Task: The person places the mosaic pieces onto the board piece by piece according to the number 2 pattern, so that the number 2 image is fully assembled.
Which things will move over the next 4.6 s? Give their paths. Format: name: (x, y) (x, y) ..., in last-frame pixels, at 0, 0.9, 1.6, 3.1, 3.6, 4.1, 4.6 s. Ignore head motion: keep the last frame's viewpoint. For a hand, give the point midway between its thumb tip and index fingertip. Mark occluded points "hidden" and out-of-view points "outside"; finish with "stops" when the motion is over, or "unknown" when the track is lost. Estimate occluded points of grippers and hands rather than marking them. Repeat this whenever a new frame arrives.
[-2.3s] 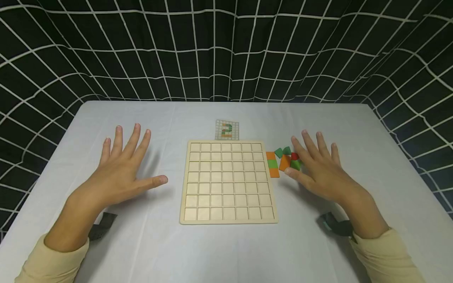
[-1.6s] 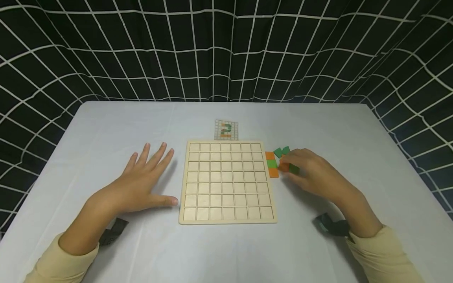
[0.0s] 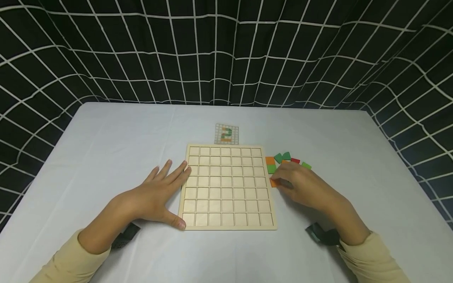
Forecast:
orange square tile: (274, 183) (257, 173) (235, 168) (214, 160) stops
right hand: (280, 185) (260, 176) (238, 170) (219, 163) (220, 178) (263, 171) (310, 168)

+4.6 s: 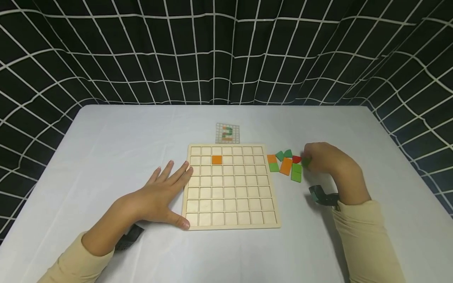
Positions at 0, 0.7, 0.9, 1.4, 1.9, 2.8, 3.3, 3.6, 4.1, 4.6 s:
light green square tile: (306, 163) (307, 157) (305, 156) (294, 157) (277, 160) (258, 160) (243, 160) (238, 159) (229, 159) (226, 159)
right hand: (311, 165) (309, 163) (308, 160) (299, 161) (282, 164) (266, 164) (251, 164) (245, 163) (234, 162) (234, 168)

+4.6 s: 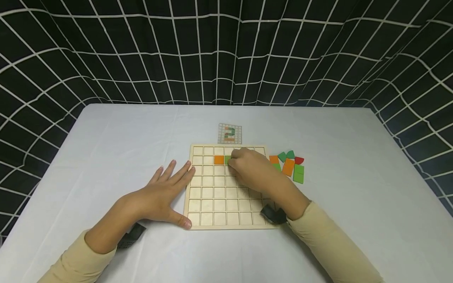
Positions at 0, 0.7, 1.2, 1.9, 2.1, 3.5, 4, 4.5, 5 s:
dark green quarter-circle tile: hidden (283, 153) (281, 151) (276, 151) (272, 153) (244, 161) (242, 161) stops
right hand: (236, 168) (286, 157) (282, 153) (274, 156) (271, 157) (248, 163) (247, 162) (245, 162) (242, 178)

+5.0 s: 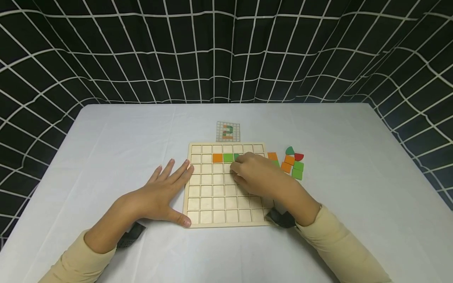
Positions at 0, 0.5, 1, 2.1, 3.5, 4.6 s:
light green square tile: (297, 175) (297, 175) hidden (297, 161) (291, 154) (272, 160)
light green square tile: (299, 166) (299, 166) hidden (295, 155) (287, 151) hidden
right hand: (240, 176) (241, 184) (263, 180) (305, 164) (291, 156) (275, 164)

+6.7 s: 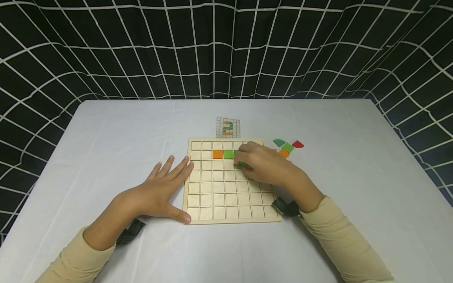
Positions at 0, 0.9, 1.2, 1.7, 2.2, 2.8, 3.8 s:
right hand: (244, 168) (244, 168) (244, 168) (249, 165) (281, 149) (288, 158) (292, 147)

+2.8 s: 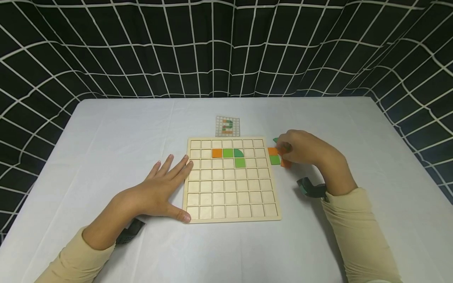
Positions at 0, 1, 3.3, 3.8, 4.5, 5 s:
dark green quarter-circle tile: (277, 141) (277, 141) (270, 149) (258, 160) (241, 172) (240, 172)
right hand: (288, 157) (292, 145) (272, 152) (264, 166) (246, 176) (246, 176)

